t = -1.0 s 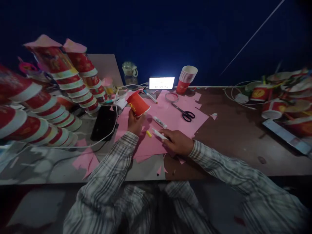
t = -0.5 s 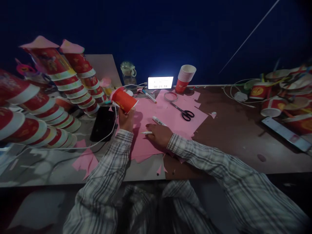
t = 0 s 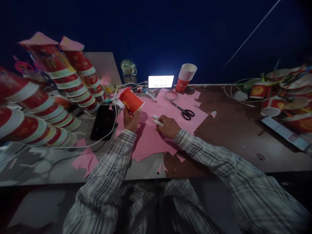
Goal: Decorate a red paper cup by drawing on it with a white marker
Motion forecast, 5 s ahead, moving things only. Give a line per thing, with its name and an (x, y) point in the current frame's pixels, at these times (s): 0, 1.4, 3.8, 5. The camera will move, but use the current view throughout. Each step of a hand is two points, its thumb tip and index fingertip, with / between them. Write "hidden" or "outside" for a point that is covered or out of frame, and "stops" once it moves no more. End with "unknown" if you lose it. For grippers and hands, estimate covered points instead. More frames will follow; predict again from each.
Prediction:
red paper cup with pink paper top: hidden (154, 109) (139, 103) hidden
slim white marker with yellow tip: (160, 124) (173, 130) (166, 131) (166, 131)
thick white marker with orange end: (151, 96) hidden hidden (175, 126)
right hand: (157, 126)/(158, 124) (176, 131)/(170, 131) (165, 100)/(158, 100) (170, 128)/(165, 119)

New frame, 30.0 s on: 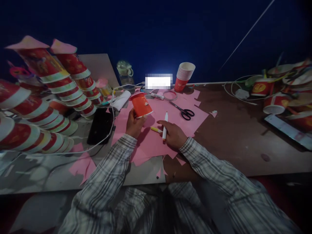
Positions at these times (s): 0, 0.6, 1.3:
yellow marker cap: (154, 129) (160, 123) (162, 122)
thick white marker with orange end: (165, 127) (167, 123) (167, 121)
right hand: (161, 131)/(156, 123) (164, 126)/(161, 123) (165, 129)/(161, 118)

